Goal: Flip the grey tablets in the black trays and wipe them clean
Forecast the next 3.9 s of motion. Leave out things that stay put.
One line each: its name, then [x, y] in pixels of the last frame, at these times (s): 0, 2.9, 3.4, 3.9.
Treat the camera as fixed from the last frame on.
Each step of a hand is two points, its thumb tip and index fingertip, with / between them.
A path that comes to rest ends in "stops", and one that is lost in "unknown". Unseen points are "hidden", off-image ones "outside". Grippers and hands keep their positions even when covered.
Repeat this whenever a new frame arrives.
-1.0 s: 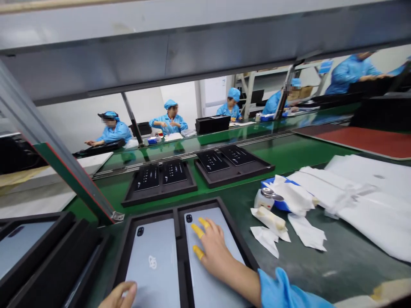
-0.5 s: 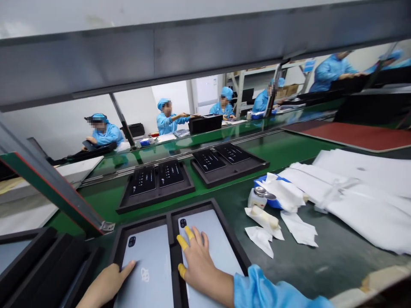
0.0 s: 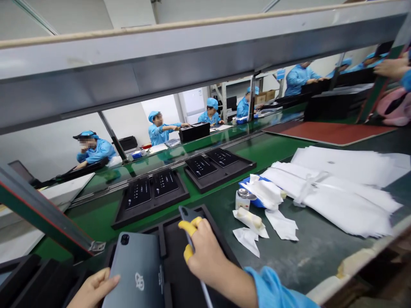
grey tablet: [197, 261] [196, 225] [186, 243] [178, 243]
right hand: [193, 250]/[179, 225] [209, 220]/[210, 210] [199, 230]/[191, 238] [186, 239]/[171, 244]

